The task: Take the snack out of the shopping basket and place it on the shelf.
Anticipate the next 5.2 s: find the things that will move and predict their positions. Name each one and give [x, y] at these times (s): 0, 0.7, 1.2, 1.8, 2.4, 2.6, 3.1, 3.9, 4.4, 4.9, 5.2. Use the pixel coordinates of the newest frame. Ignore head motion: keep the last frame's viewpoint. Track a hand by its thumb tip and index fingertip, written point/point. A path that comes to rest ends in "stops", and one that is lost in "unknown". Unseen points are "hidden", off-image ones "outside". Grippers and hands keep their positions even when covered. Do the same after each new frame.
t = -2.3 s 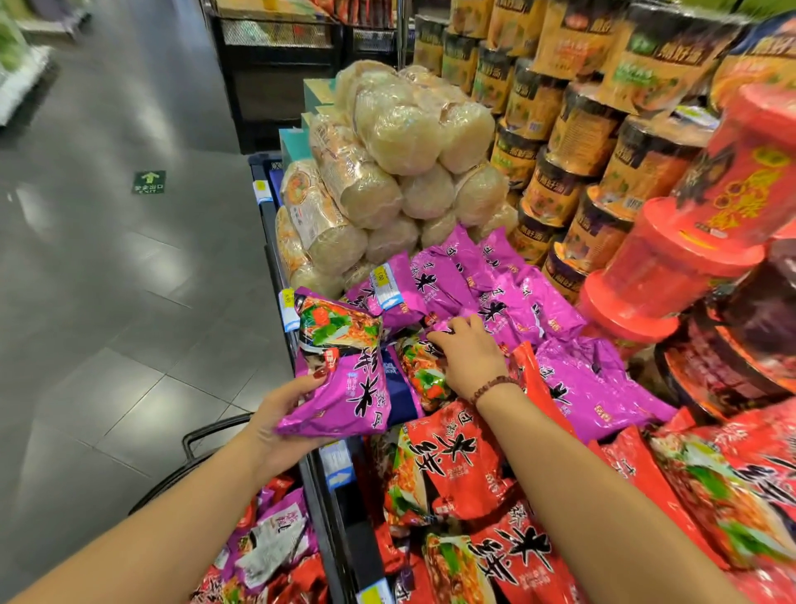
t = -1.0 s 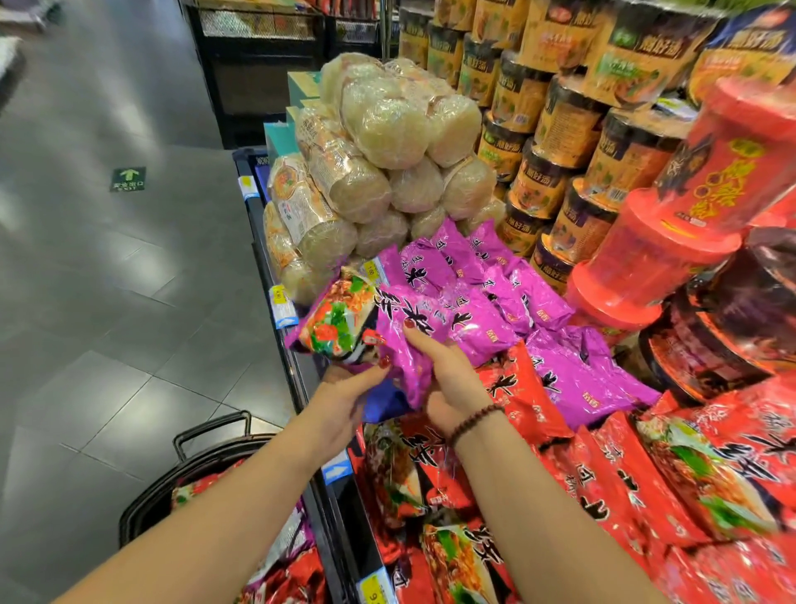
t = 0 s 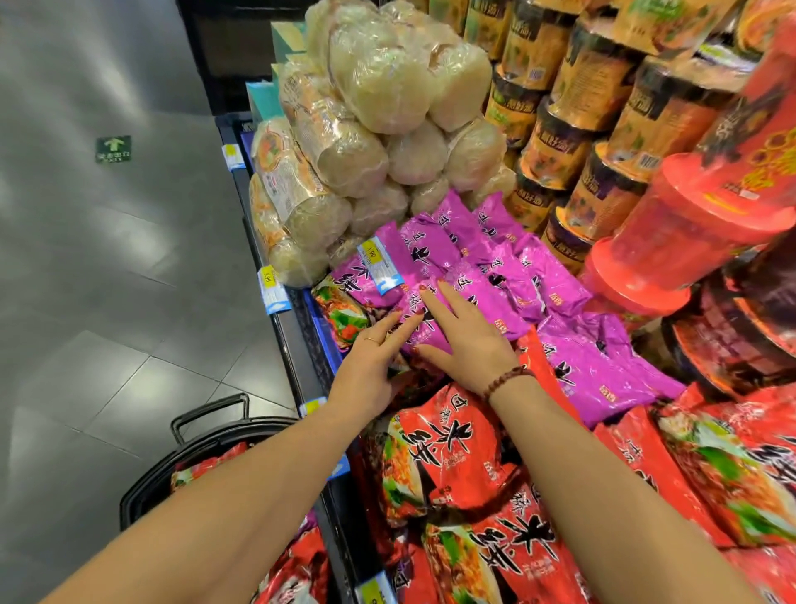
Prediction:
red noodle packet: hidden hidden [219, 485] [219, 485] [205, 495] [188, 518] [193, 536] [171, 537] [171, 557] [153, 583] outside
purple noodle packet: [271, 512] [271, 512] [271, 512] [271, 512] [271, 512] [271, 512] [271, 512] [269, 516] [257, 525] [257, 554] [269, 565]
left hand: [410, 372]/[418, 308] [310, 391]/[309, 342] [164, 497]/[163, 455] [165, 563]/[151, 526] [175, 546]/[164, 513] [178, 544]/[157, 489] [190, 558]/[178, 537] [171, 544]/[164, 544] [167, 564]/[162, 561] [153, 588]/[145, 586] outside
right hand: [417, 343]/[422, 284] [364, 374]/[375, 330] [201, 501]/[220, 467] [230, 542]/[253, 506] [224, 500]/[221, 503] [211, 527]/[209, 526] [240, 510]/[240, 519] [246, 524]/[278, 522] [267, 559]/[247, 506] [245, 557]/[260, 557] [257, 584]/[290, 562]

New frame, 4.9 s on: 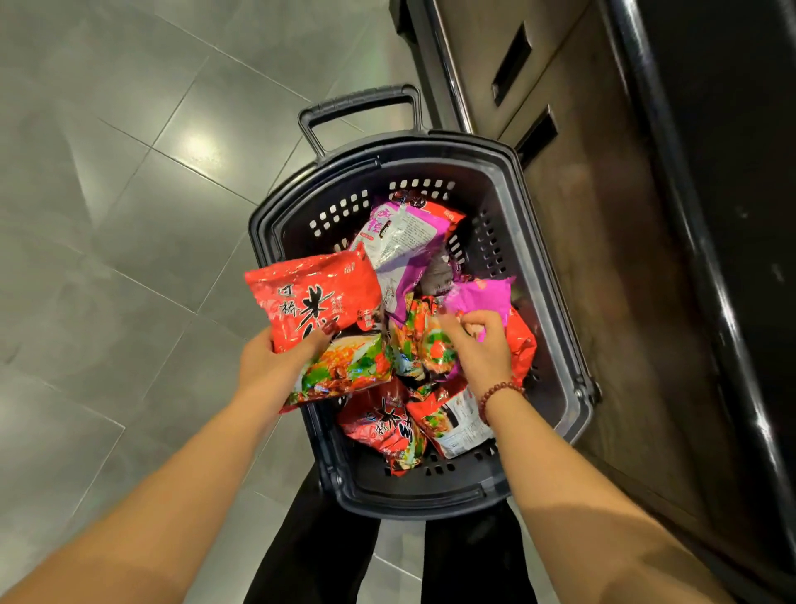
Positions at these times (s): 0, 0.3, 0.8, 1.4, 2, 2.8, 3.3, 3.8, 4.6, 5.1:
red noodle packet: [323, 326] [298, 350] [285, 313] hidden hidden hidden hidden hidden hidden hidden
purple noodle packet: [463, 318] [493, 333] [748, 364] hidden hidden hidden hidden hidden hidden hidden
left hand: [326, 332]/[314, 328] [305, 356]/[296, 350] [269, 363]/[284, 325] unknown
right hand: [442, 318]/[457, 322] [475, 354]/[518, 336] outside unknown

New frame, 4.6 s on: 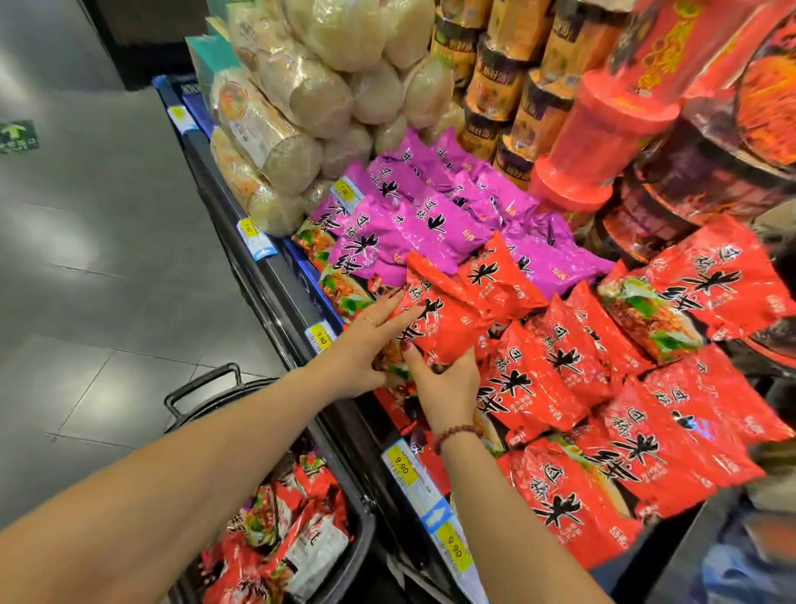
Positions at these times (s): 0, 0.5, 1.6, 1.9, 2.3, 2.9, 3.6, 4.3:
red noodle packet: [425, 321] [412, 323] [404, 334] stops
purple noodle packet: [236, 463] [236, 463] [236, 463] [236, 463] [236, 463] [228, 466] [171, 482] [168, 488]
red noodle packet: hidden hidden hidden [262, 427] [262, 427] [262, 427] [262, 427] [248, 441]
left hand: [396, 375]/[419, 300] [398, 390]/[413, 320] [196, 460]/[195, 424] [165, 540]/[151, 505] [174, 554]/[157, 527] [182, 552]/[162, 523] [196, 485]/[175, 479] [178, 496]/[175, 491]
right hand: [408, 347]/[441, 325] [406, 359]/[437, 301] [267, 463]/[271, 422] [267, 498]/[270, 471] [234, 502]/[255, 476] [207, 473]/[236, 474] [207, 494]/[199, 480] [232, 451]/[256, 446]

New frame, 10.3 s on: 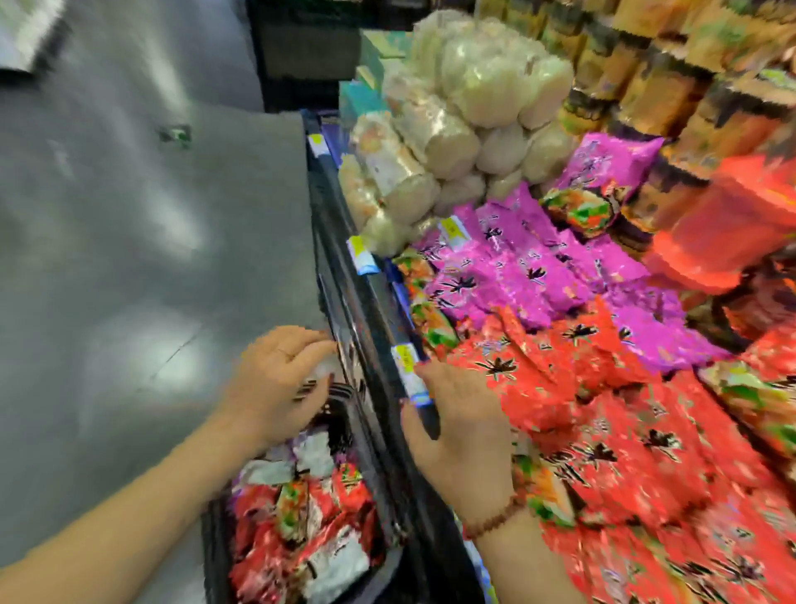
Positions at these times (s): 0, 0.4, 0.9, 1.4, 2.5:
red noodle packet: hidden [262, 504] [262, 504] [257, 518] [174, 558]
left hand: [325, 371]/[328, 347] [213, 488]/[213, 471] [216, 530]/[210, 509] [220, 555]/[208, 520] [176, 569]/[169, 557]
right hand: [408, 400]/[415, 371] [295, 466]/[305, 444] [271, 503]/[279, 480] [268, 512]/[274, 502] [258, 583]/[268, 556]

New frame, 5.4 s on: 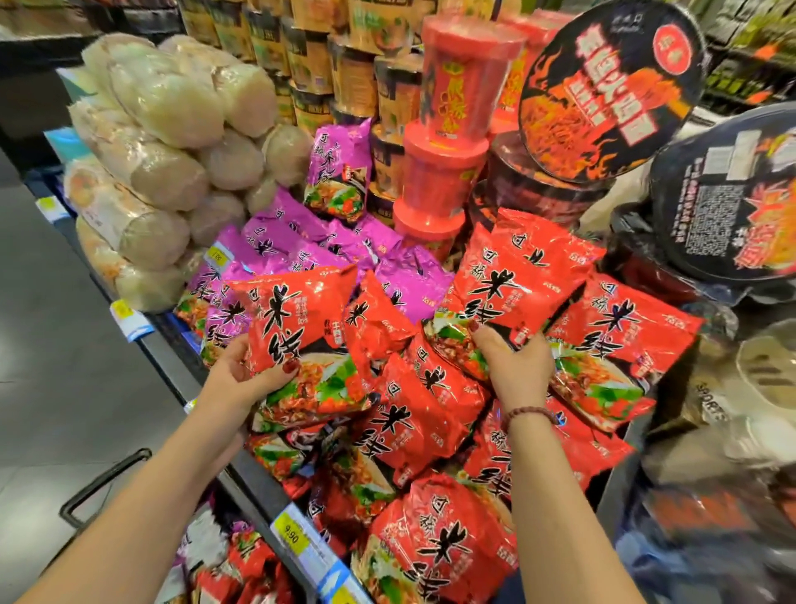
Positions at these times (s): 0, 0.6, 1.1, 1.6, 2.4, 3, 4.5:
red noodle packet: [298, 342] [416, 340] [601, 364] [597, 367] [589, 366] [554, 385] hidden
left hand: [299, 379]/[286, 332] [404, 374]/[381, 310] [535, 418]/[543, 329] [528, 425]/[553, 352] [500, 420]/[541, 374] [237, 463]/[241, 413] outside

